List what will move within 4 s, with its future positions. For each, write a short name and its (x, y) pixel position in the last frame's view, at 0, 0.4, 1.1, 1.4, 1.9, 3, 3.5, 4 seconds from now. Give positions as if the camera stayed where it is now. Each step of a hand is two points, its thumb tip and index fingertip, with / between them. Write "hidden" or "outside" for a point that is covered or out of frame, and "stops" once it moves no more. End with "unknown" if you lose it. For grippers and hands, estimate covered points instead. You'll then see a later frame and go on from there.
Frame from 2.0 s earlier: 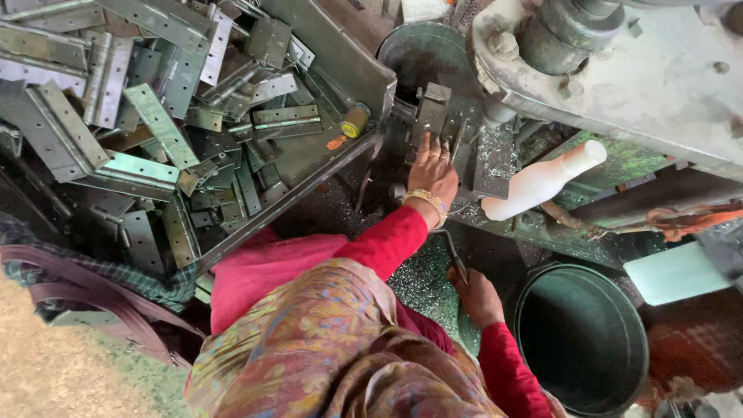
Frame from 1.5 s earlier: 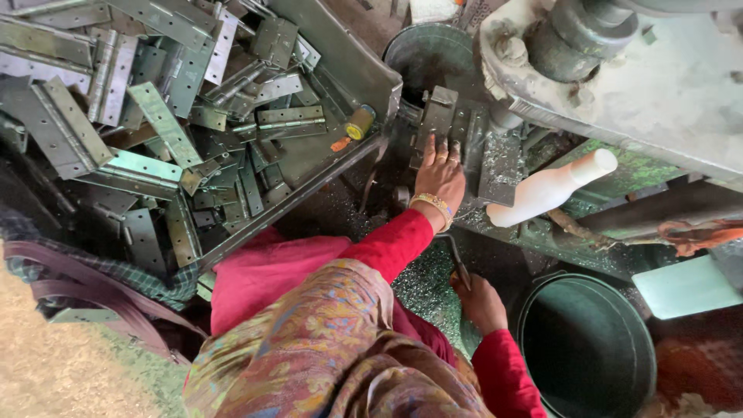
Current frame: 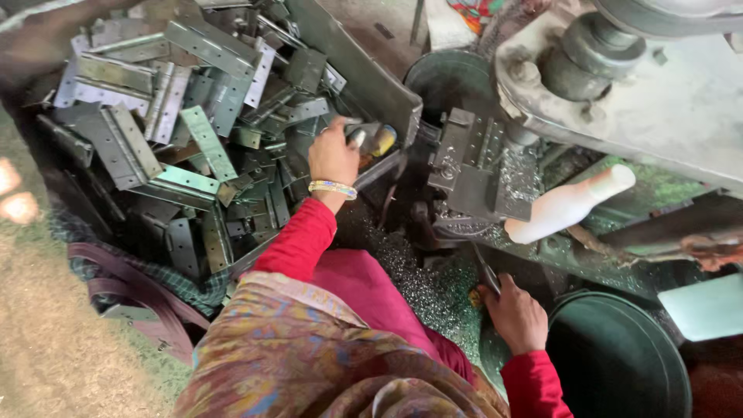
steel hinge: (362, 137) (477, 186) (483, 173) (486, 173) (486, 154) (490, 181) (475, 192) (480, 175)
left hand: (358, 139)/(353, 124) (480, 228)/(485, 211) (464, 204)/(459, 202) (470, 195)/(467, 191) (469, 190)/(473, 175) (484, 198)/(503, 184) (471, 224)/(459, 210) (465, 200)/(462, 190)
right hand: (484, 287)/(502, 286) (480, 288)/(498, 287) (481, 292)/(495, 302) (480, 290)/(493, 299) (480, 295)/(488, 303) (499, 254)/(517, 247) (493, 266)/(504, 265) (478, 286)/(491, 296)

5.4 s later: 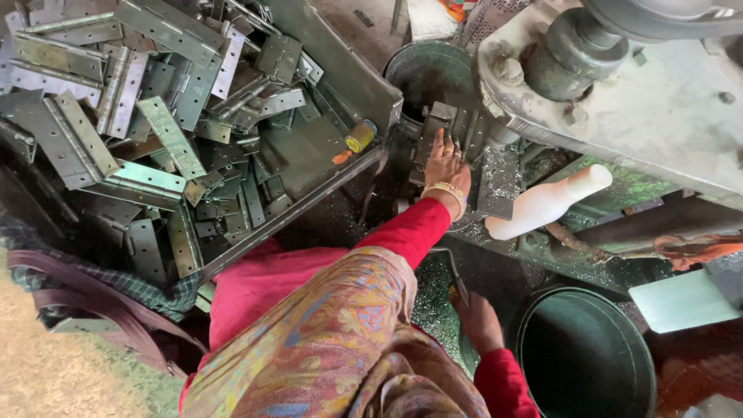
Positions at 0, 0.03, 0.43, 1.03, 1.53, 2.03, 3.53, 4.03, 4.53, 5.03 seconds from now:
bent metal lever handle: (456, 281) (458, 282) (466, 279) (474, 276) (479, 264) (465, 246) (461, 277) (459, 275) (464, 268) (456, 285)
steel hinge: hidden hidden hidden hidden hidden (420, 178) (460, 167) (460, 163) (467, 148) (467, 135)
left hand: (457, 174)/(455, 154) (458, 172)/(456, 153) (329, 108)/(322, 87) (309, 118)/(305, 115) (351, 93)/(351, 100) (430, 168)/(425, 149) (452, 189)/(447, 171) (450, 195)/(441, 192) (456, 184)/(448, 182) (458, 165)/(456, 153)
right hand: (461, 287)/(470, 294) (459, 288)/(469, 296) (465, 293)/(470, 292) (470, 292)/(486, 290) (481, 272)/(500, 270) (473, 261)/(494, 262) (463, 286)/(476, 294) (454, 290)/(463, 299) (458, 284)/(468, 298) (456, 291)/(466, 300)

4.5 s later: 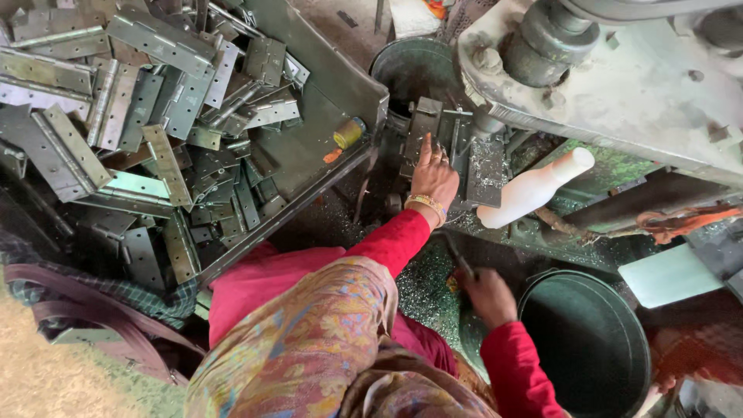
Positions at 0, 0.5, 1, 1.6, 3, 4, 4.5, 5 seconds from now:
bent metal lever handle: (460, 260) (453, 277) (463, 250) (460, 245) (463, 260) (466, 266) (468, 265) (467, 260)
steel hinge: (455, 142) (454, 129) (447, 196) (448, 179) (454, 143) (462, 129) hidden hidden
steel hinge: (161, 42) (161, 42) (161, 42) (161, 42) (161, 42) (161, 42) (161, 42) (283, 149)
left hand: (447, 178)/(438, 177) (448, 158)/(445, 148) (446, 208)/(450, 200) (444, 208)/(436, 195) (441, 178)/(440, 163) (456, 163)/(451, 152) (197, 93)/(183, 78) (299, 159)/(298, 158)
right hand: (455, 276)/(466, 289) (453, 283)/(464, 291) (473, 242)/(489, 237) (459, 259)/(472, 254) (457, 281)/(466, 286) (456, 275)/(467, 281) (459, 275)/(469, 280) (462, 274)/(482, 265)

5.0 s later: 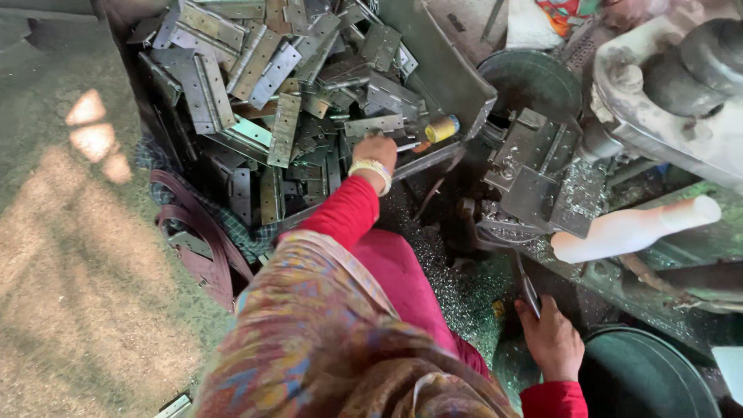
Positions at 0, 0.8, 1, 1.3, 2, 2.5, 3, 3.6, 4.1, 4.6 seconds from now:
bent metal lever handle: (526, 287) (522, 281) (507, 299) (519, 282) (521, 287) (526, 280) (535, 279) (507, 296) (518, 288) (526, 286)
steel hinge: (377, 130) (537, 195) (535, 186) (542, 172) (550, 159) (543, 172) (548, 182) (533, 189) (542, 172) (552, 153)
left hand: (384, 144)/(383, 143) (512, 229)/(511, 207) (510, 219)/(509, 205) (516, 205)/(509, 202) (525, 191)/(521, 186) (516, 210)/(513, 190) (550, 200)/(538, 196) (522, 212)/(515, 199) (526, 200)/(520, 196) (527, 190)/(526, 181)
right hand: (518, 300)/(541, 297) (510, 294)/(528, 300) (505, 305)/(515, 316) (515, 310)/(523, 314) (515, 307)/(517, 311) (537, 281)/(558, 276) (549, 268)/(565, 270) (505, 309)/(516, 319) (508, 302)/(521, 315) (515, 304)/(530, 311)

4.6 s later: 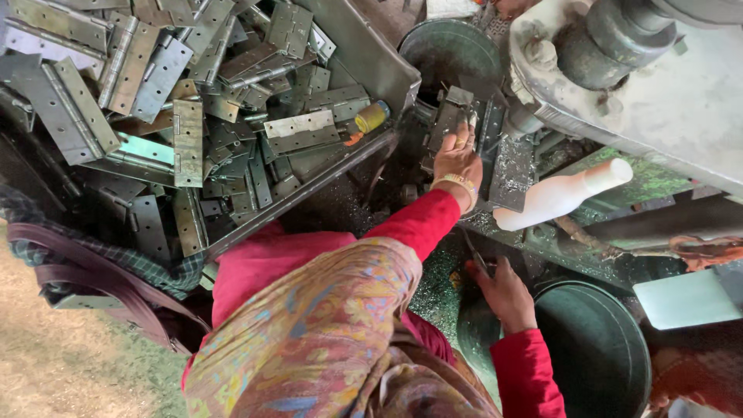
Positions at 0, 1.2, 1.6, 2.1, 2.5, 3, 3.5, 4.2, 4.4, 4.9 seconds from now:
bent metal lever handle: (476, 257) (471, 262) (478, 253) (471, 262) (473, 259) (474, 258) (467, 251) (481, 249) (465, 270) (469, 268)
steel hinge: (302, 131) (345, 119) (473, 182) (471, 160) (477, 147) (483, 128) (468, 182) (473, 165) (473, 160) (476, 147)
left hand: (465, 166)/(463, 157) (348, 135)/(345, 120) (468, 219)/(468, 190) (457, 184)/(454, 173) (464, 178)/(459, 173) (464, 163)/(461, 156) (449, 204)/(456, 189) (461, 198)/(454, 182) (459, 190)/(455, 176) (464, 174)/(463, 161)
right hand: (468, 276)/(483, 279) (464, 275)/(480, 283) (475, 260)/(490, 262) (466, 277)/(476, 281) (467, 277)/(478, 283) (468, 276)/(483, 284) (472, 258)/(487, 263) (471, 269)/(488, 273) (465, 284)/(472, 288) (465, 282)/(473, 289)

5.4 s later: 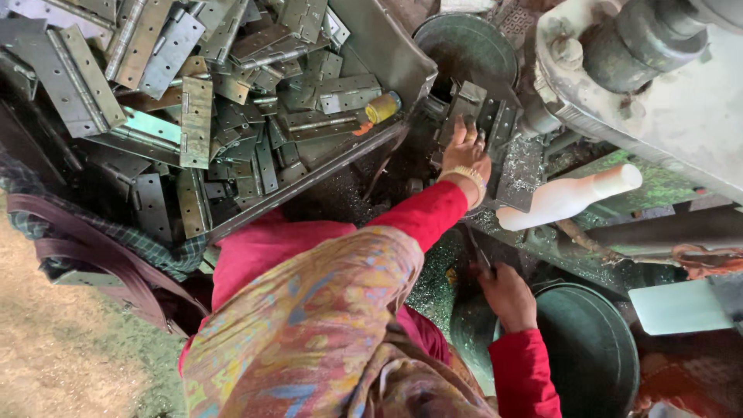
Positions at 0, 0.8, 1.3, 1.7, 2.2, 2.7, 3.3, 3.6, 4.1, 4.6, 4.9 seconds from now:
bent metal lever handle: (479, 255) (473, 260) (479, 248) (469, 265) (478, 249) (464, 268) (474, 257) (463, 267) (485, 258) (482, 241) (465, 264)
dark steel hinge: (322, 125) (329, 108) (474, 171) (483, 162) (491, 136) (492, 136) (496, 122) (498, 121) (510, 167) (481, 159) (479, 156)
left hand: (474, 170)/(473, 153) (336, 119)/(331, 105) (456, 204)/(455, 189) (458, 186)/(462, 169) (468, 169)/(471, 153) (467, 172)/(480, 148) (478, 154)/(477, 141) (473, 159)/(475, 141) (506, 184)/(520, 168) (462, 192)/(458, 183) (462, 186)/(463, 180)
right hand: (468, 277)/(477, 284) (464, 274)/(473, 285) (477, 260)/(489, 269) (469, 281)/(469, 280) (468, 273)/(482, 277) (466, 279)/(474, 281) (464, 274)/(475, 281) (457, 281)/(470, 285) (511, 243)/(521, 243) (483, 255)/(492, 260) (466, 277)/(469, 279)

